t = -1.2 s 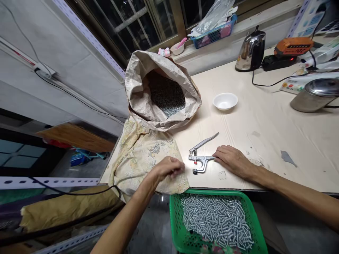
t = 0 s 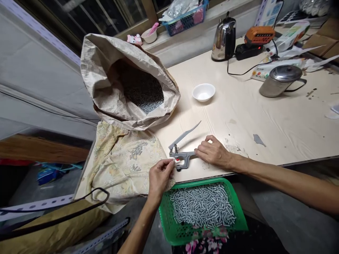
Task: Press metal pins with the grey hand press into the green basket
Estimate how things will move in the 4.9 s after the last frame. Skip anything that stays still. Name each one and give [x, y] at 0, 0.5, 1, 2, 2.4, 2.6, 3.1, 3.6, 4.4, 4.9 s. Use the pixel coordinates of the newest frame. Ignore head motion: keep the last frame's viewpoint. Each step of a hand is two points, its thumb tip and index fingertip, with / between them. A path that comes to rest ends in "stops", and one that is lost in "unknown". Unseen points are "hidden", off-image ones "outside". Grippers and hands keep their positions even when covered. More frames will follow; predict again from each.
grey hand press: [183, 155] [185, 154] [185, 157] [188, 153] [185, 151] [184, 151] [184, 158] [186, 154] [189, 143] [186, 146]
small metal pin: [175, 161] [179, 164] [180, 167] hidden hidden hidden hidden hidden hidden hidden
left hand: [175, 161]/[174, 163] [181, 161]/[178, 165] [186, 166]/[179, 169] [194, 157]/[192, 144] [197, 148]/[196, 148] [197, 149]/[196, 143] [206, 164]/[207, 153] [181, 163]/[177, 169] [130, 166]/[131, 171] [172, 155]/[174, 156]
right hand: [198, 149]/[200, 154] [199, 148]/[201, 154] [196, 153]/[198, 152] [199, 156]/[196, 144] [198, 147]/[201, 147] [198, 148]/[197, 141] [195, 125]/[196, 128] [198, 150]/[199, 151] [200, 141]/[202, 143] [200, 141]/[200, 146]

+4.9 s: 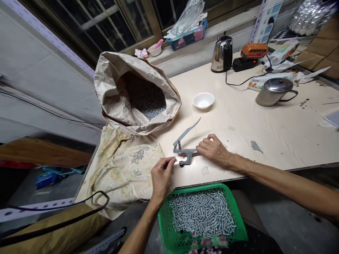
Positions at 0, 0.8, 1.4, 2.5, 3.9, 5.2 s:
grey hand press: [186, 151] [187, 155] [190, 163] [194, 164] [195, 164] [187, 157]
small metal pin: [175, 159] [182, 163] [186, 174] [191, 175] [190, 175] hidden
left hand: [173, 160]/[175, 160] [183, 161]/[181, 167] [189, 173]/[183, 182] [196, 173]/[189, 181] [193, 172]/[188, 179] [210, 170]/[206, 152]
right hand: [200, 146]/[200, 152] [199, 148]/[201, 153] [195, 148]/[194, 148] [208, 163]/[196, 143] [209, 164]/[205, 150] [201, 142]/[195, 137]

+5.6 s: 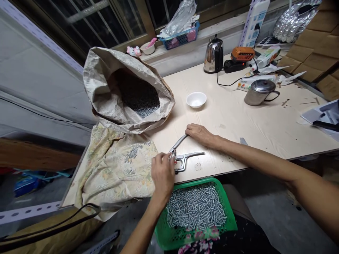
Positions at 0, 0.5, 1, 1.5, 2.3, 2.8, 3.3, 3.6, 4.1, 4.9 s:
small metal pin: hidden hidden hidden [159, 163] [177, 167] [177, 171] hidden hidden hidden hidden
left hand: [175, 158]/[172, 154] [163, 162]/[166, 162] [129, 171]/[132, 174] [156, 162]/[157, 163] [177, 165]/[176, 171] [180, 169]/[177, 174] [180, 166]/[177, 168] [194, 160]/[192, 145] [192, 157]/[192, 149] [171, 166]/[169, 172]
right hand: [189, 131]/[189, 136] [191, 134]/[189, 138] [190, 134]/[189, 139] [188, 155]/[191, 156] [190, 153]/[193, 157] [194, 163]/[185, 142] [194, 159]/[193, 149] [198, 161]/[194, 148] [193, 152]/[189, 142] [189, 132]/[190, 137]

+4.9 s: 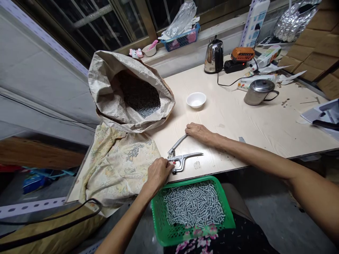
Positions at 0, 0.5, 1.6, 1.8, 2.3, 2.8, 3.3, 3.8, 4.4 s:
small metal pin: hidden hidden [177, 162] [177, 164] [178, 170] hidden hidden hidden hidden
left hand: [171, 164]/[169, 170] [135, 172]/[137, 178] [178, 161]/[177, 165] [180, 162]/[177, 169] [183, 169]/[177, 175] [190, 162]/[187, 149] [189, 151]/[189, 149] [192, 159]/[193, 156] [165, 159]/[165, 163]
right hand: [190, 131]/[190, 136] [193, 129]/[193, 133] [190, 151]/[192, 154] [190, 154]/[192, 157] [196, 160]/[187, 141] [195, 160]/[191, 148] [192, 149]/[193, 148] [190, 135]/[190, 137] [190, 134]/[191, 138]

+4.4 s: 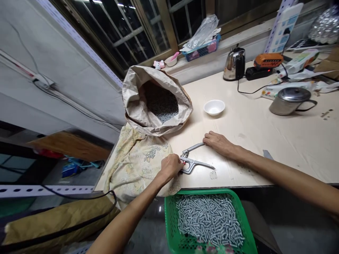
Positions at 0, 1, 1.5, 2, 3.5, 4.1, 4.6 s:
grey hand press: [190, 161] [190, 161] [191, 160] [191, 160] [193, 165] [196, 162] [192, 160]
left hand: [180, 164]/[180, 167] [148, 164]/[149, 168] [183, 163]/[181, 167] [185, 165]/[184, 168] [191, 168]/[187, 164] [204, 161]/[202, 158] [204, 163]/[205, 160]
right hand: [206, 141]/[207, 145] [204, 145]/[203, 146] [202, 161]/[202, 163] [204, 159]/[202, 164] [204, 164]/[198, 152] [205, 160]/[207, 157] [206, 156]/[205, 148]

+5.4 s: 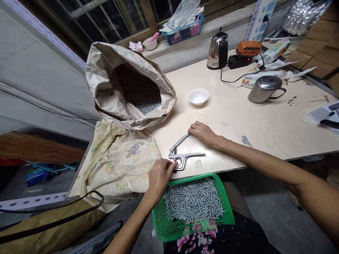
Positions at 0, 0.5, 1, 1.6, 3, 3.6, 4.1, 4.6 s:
left hand: [175, 163]/[173, 167] [177, 179]/[176, 182] [140, 151]/[141, 153] [172, 162]/[173, 164] [176, 169]/[171, 176] [177, 170]/[173, 174] [178, 169]/[174, 175] [188, 164]/[186, 151]
right hand: [192, 132]/[191, 135] [192, 132]/[191, 136] [192, 132]/[191, 134] [192, 128]/[189, 131] [191, 163]/[194, 158] [193, 164]/[192, 154] [197, 163]/[190, 144] [197, 162]/[194, 153]

